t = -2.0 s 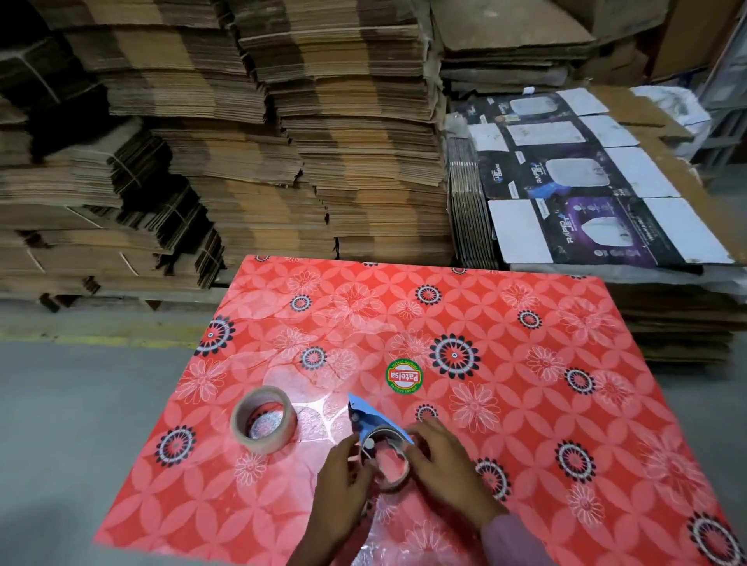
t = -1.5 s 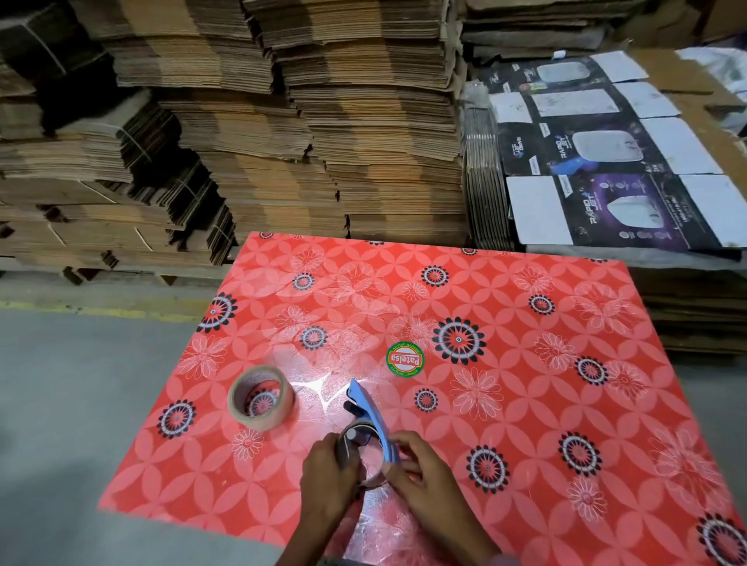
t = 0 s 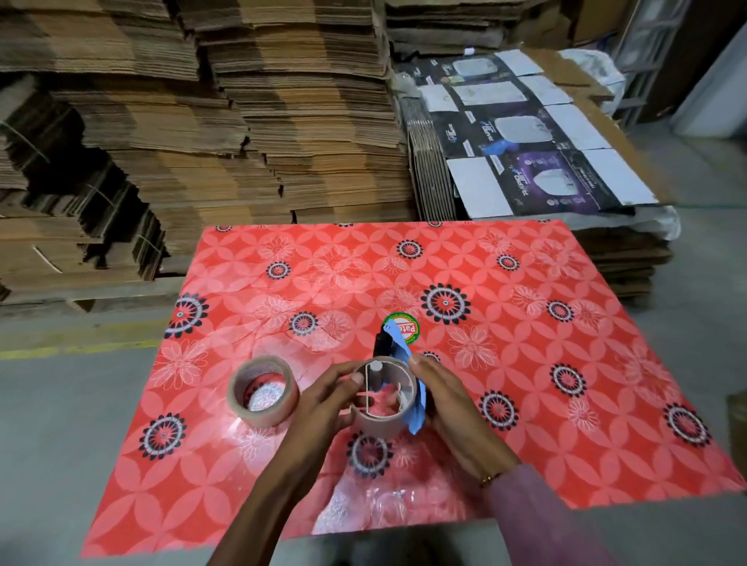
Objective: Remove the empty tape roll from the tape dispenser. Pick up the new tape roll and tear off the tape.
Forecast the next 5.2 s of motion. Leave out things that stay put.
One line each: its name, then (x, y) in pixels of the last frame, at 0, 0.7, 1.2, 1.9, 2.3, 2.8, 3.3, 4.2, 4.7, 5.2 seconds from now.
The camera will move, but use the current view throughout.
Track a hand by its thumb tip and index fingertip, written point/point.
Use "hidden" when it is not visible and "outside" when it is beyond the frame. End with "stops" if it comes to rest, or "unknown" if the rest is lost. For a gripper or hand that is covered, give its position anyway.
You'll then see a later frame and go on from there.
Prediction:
blue tape dispenser: (402, 371) (397, 409) (414, 533) outside outside (439, 530) (440, 500) (467, 430) outside outside
empty tape roll: (384, 397) (377, 395) (384, 469) (398, 507) (384, 490) (393, 497) (379, 498) (386, 498) (380, 491) (375, 501)
left hand: (359, 379)/(372, 370) (389, 405)/(361, 337) (393, 468)/(364, 398) (405, 507)/(376, 415) (389, 482)/(358, 412) (399, 487)/(365, 406) (384, 484)/(341, 412) (391, 488)/(355, 422) (381, 470)/(344, 415) (333, 443)/(362, 426)
right hand: (408, 354)/(394, 357) (394, 345)/(379, 348) (408, 411)/(384, 388) (429, 425)/(422, 436) (436, 436)/(415, 420) (435, 415)/(421, 417) (444, 401)/(432, 402) (491, 358)/(491, 379) (432, 423)/(426, 405) (360, 504)/(386, 430)

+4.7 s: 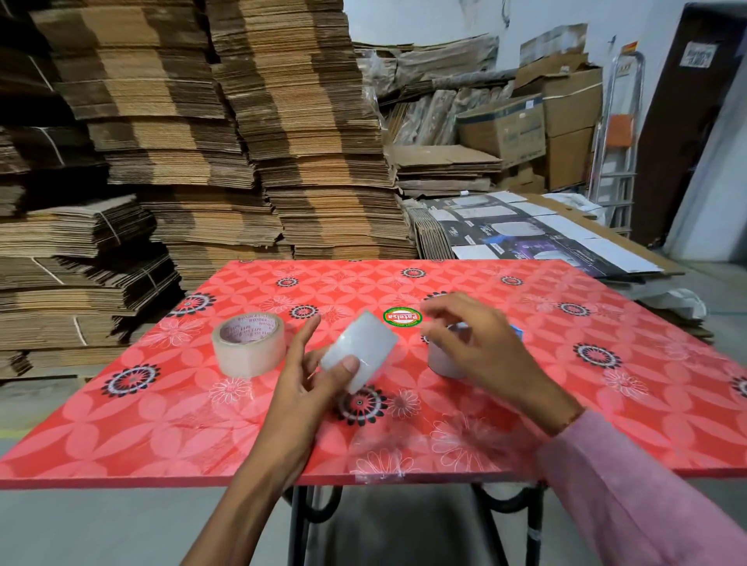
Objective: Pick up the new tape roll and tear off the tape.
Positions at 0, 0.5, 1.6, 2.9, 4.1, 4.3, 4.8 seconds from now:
empty tape roll: (358, 350) (354, 365) (389, 347) (440, 376) (576, 376) stops
full roll of clear tape: (249, 344) (249, 344) (249, 344) (249, 344) (250, 341) (252, 341) (269, 343)
left hand: (365, 366)/(328, 313) (312, 331)/(349, 345) (376, 376)/(363, 320) (364, 384)/(368, 381) (274, 364)/(204, 323) (281, 360)/(211, 319) (286, 373)/(238, 319)
right hand: (426, 327)/(419, 314) (338, 418)/(372, 314) (365, 380)/(412, 309) (424, 393)/(449, 332) (457, 383)/(471, 344) (375, 395)/(384, 348) (317, 382)/(325, 342)

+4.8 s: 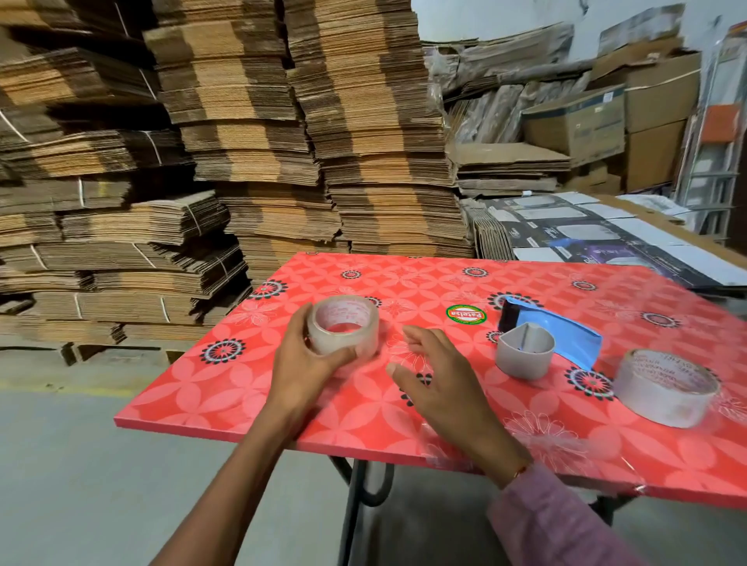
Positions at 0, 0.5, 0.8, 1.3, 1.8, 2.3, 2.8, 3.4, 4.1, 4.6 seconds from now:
full roll of clear tape: (343, 328) (418, 332) (443, 328) (443, 341) (444, 345) (444, 339) (452, 331) (426, 341) (418, 335) (448, 339)
left hand: (361, 356)/(316, 304) (424, 350)/(400, 319) (406, 320)/(436, 341) (385, 319)/(444, 350) (407, 339)/(421, 331) (434, 369)/(422, 333) (440, 377)/(413, 308) (405, 363)/(413, 331) (392, 356)/(387, 321) (417, 350)/(411, 333)
right hand: (390, 366)/(397, 330) (459, 319)/(445, 309) (432, 374)/(471, 292) (423, 388)/(470, 296) (427, 395)/(468, 302) (434, 382)/(478, 299) (436, 374)/(486, 299) (433, 383)/(448, 320) (442, 379)/(454, 329) (473, 344)/(472, 331)

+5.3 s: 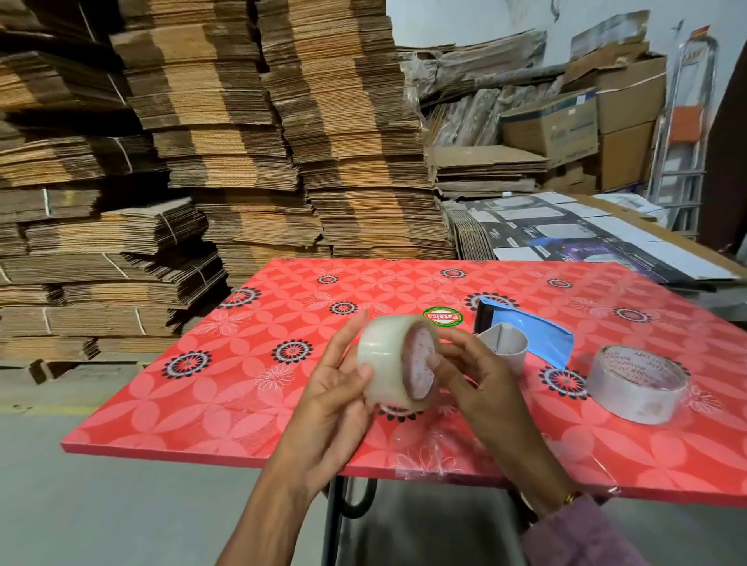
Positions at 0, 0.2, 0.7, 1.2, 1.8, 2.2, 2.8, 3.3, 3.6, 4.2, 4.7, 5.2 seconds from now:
full roll of clear tape: (398, 362) (420, 356) (411, 364) (403, 359) (416, 357) (417, 356) (394, 358) (397, 364) (394, 363) (401, 370) (402, 368) (391, 357)
left hand: (386, 374)/(375, 318) (408, 388)/(395, 322) (412, 380)/(414, 352) (369, 349)/(396, 347) (414, 370)/(400, 325) (396, 354)/(404, 331) (392, 351)/(372, 320) (411, 368)/(377, 319) (399, 352)/(378, 326) (375, 329)/(389, 348) (369, 325)/(384, 352) (359, 326)/(383, 341)
right hand: (430, 358)/(426, 335) (459, 336)/(444, 319) (417, 370)/(424, 320) (400, 398)/(427, 314) (440, 374)/(443, 325) (451, 359)/(432, 342) (436, 361)/(423, 346) (434, 372)/(420, 351) (438, 367)/(414, 354) (437, 387)/(407, 357) (423, 398)/(407, 356) (409, 405)/(415, 330)

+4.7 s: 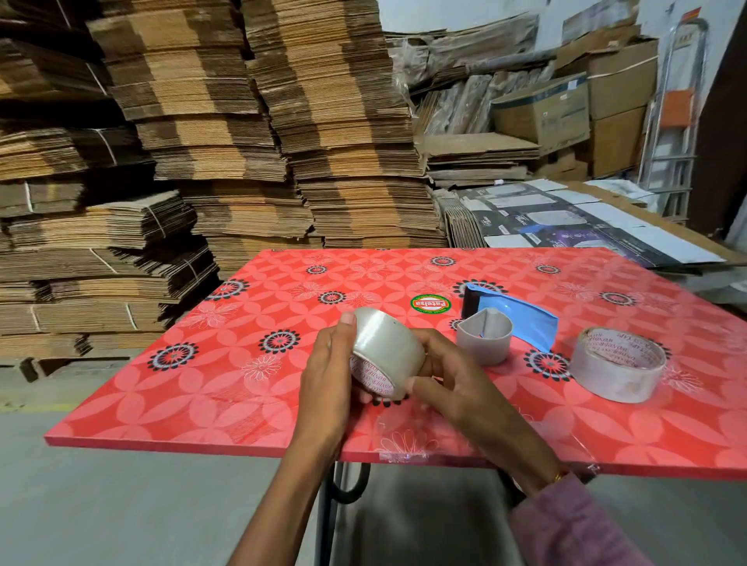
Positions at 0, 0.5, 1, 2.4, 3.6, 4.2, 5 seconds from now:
full roll of clear tape: (384, 354) (374, 343) (391, 345) (419, 356) (423, 358) (427, 351) (423, 350)
left hand: (350, 311)/(368, 338) (340, 313)/(366, 327) (377, 358)/(375, 326) (377, 359)/(388, 336) (380, 362)/(391, 338) (391, 359)/(387, 363) (374, 357)/(377, 366)
right hand: (405, 382)/(389, 342) (391, 389)/(397, 316) (407, 374)/(411, 307) (422, 363)/(443, 290) (431, 350)/(440, 294) (431, 342)/(449, 293) (427, 342)/(447, 293)

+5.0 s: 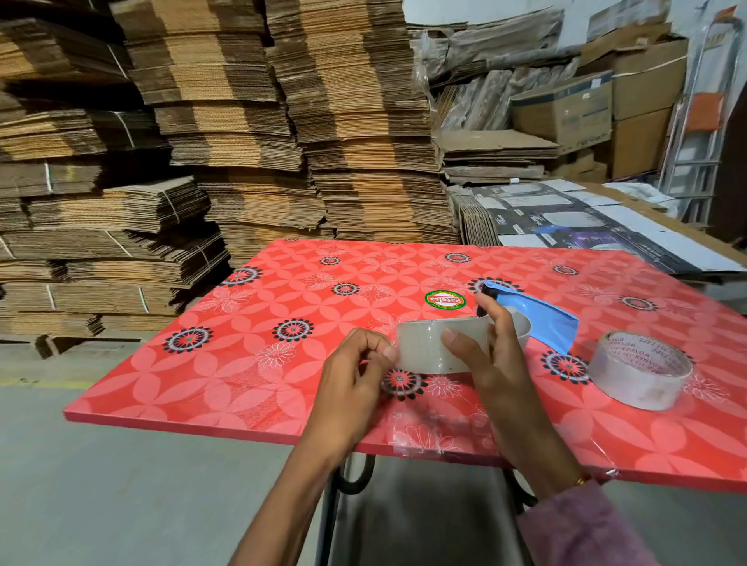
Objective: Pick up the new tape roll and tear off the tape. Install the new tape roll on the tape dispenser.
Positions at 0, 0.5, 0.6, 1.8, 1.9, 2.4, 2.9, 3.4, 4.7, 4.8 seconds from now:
blue tape dispenser: (528, 317) (528, 317) (528, 317) (528, 317) (528, 317) (528, 317) (528, 317) (514, 317) (460, 357) (458, 357)
full roll of clear tape: (442, 345) (437, 349) (433, 351) (442, 347) (443, 347) (447, 342) (581, 346) (612, 347) (521, 327) (513, 327)
left hand: (391, 350)/(395, 359) (394, 339)/(394, 344) (390, 337)/(389, 345) (379, 352)/(381, 348) (380, 350)/(382, 348) (369, 334)/(388, 335) (439, 309)/(446, 306) (484, 305)/(500, 285) (446, 370)/(446, 342) (444, 369)/(443, 343)
right hand: (448, 337)/(468, 288) (439, 339)/(444, 310) (434, 342)/(441, 316) (463, 334)/(444, 329) (466, 334)/(444, 328) (478, 322)/(455, 324) (655, 356)/(588, 341) (690, 369)/(618, 349) (529, 362)/(546, 334) (520, 358)/(538, 334)

